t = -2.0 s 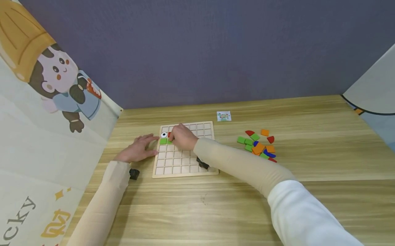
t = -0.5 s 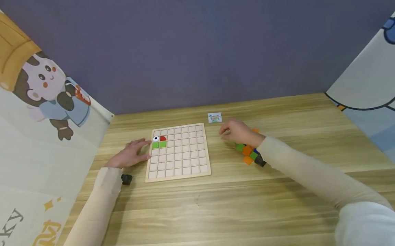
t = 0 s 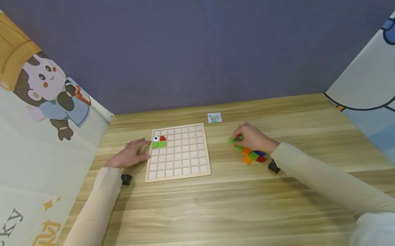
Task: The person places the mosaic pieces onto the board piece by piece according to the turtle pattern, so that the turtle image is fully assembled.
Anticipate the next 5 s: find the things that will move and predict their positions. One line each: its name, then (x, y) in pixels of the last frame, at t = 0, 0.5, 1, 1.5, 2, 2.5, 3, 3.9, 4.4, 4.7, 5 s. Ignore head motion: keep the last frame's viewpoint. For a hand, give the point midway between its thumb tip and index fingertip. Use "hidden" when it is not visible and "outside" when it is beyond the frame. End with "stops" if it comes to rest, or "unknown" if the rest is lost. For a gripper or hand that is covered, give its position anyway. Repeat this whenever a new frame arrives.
green square tile: (232, 141) (231, 141) (226, 141) (208, 140) (183, 143) (163, 151) stops
right hand: (235, 145) (235, 145) (230, 143) (211, 142) (186, 145) (166, 154) (164, 154) (187, 138) (221, 132) (232, 132) (241, 134)

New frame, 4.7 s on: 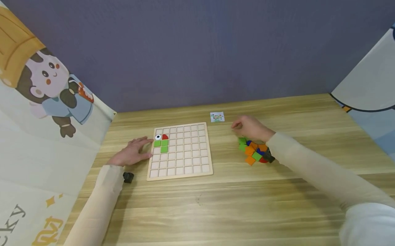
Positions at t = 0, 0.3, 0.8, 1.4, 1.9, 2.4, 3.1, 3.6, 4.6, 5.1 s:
red quarter-circle tile: (242, 132) (242, 132) (236, 132) (235, 129) (231, 130) (214, 132) (185, 144) (167, 155) stops
right hand: (235, 131) (244, 133) (239, 133) (234, 134) (232, 133) (215, 136) (186, 149) (168, 159) (171, 154) (199, 140)

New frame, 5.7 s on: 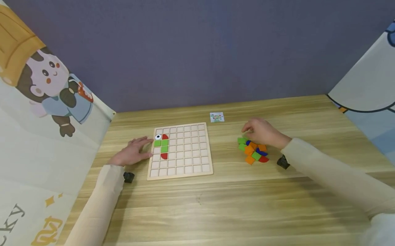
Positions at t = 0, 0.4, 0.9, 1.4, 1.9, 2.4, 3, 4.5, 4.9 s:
red quarter-circle tile: (263, 137) (262, 137) (264, 138) (263, 137) (264, 137) (262, 136) (217, 134) (172, 143) (172, 142)
right hand: (247, 135) (262, 140) (265, 141) (264, 140) (265, 139) (264, 139) (219, 138) (174, 143) (176, 142)

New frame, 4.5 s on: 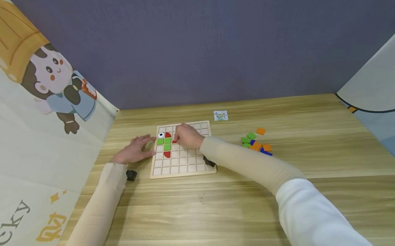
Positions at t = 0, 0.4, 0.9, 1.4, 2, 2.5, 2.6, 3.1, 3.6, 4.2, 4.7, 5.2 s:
orange square tile: hidden hidden hidden hidden (260, 130) (254, 128) (248, 128) (209, 132) (184, 144) (176, 145) stops
right hand: (177, 142) (180, 141) (197, 137) (238, 132) (266, 133) (257, 131) (251, 131) (213, 135) (186, 147) (177, 147) (181, 146) (210, 134)

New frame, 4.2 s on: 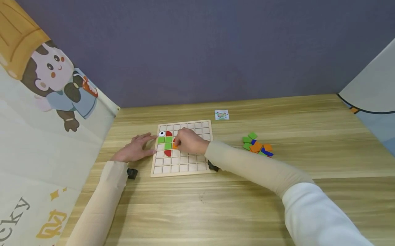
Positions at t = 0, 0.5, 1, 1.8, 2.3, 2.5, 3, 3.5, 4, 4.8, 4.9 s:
orange square tile: (254, 151) (254, 151) (254, 151) (254, 151) (254, 148) (253, 147) (238, 148) (209, 148) (184, 150) (176, 152) (176, 152)
right hand: (177, 148) (180, 147) (210, 136) (254, 144) (259, 149) (258, 150) (242, 151) (211, 150) (185, 153) (178, 154) (178, 155)

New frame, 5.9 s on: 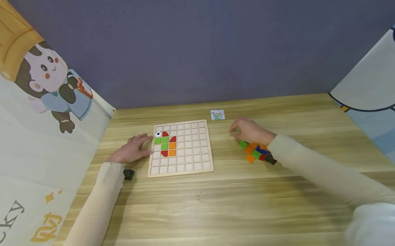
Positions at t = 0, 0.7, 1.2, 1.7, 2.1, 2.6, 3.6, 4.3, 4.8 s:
green square tile: (248, 134) (249, 134) (245, 133) (227, 133) (209, 133) (184, 142) (181, 136) stops
right hand: (233, 136) (254, 137) (250, 135) (231, 135) (214, 136) (186, 143) (185, 138) (234, 133) (249, 138)

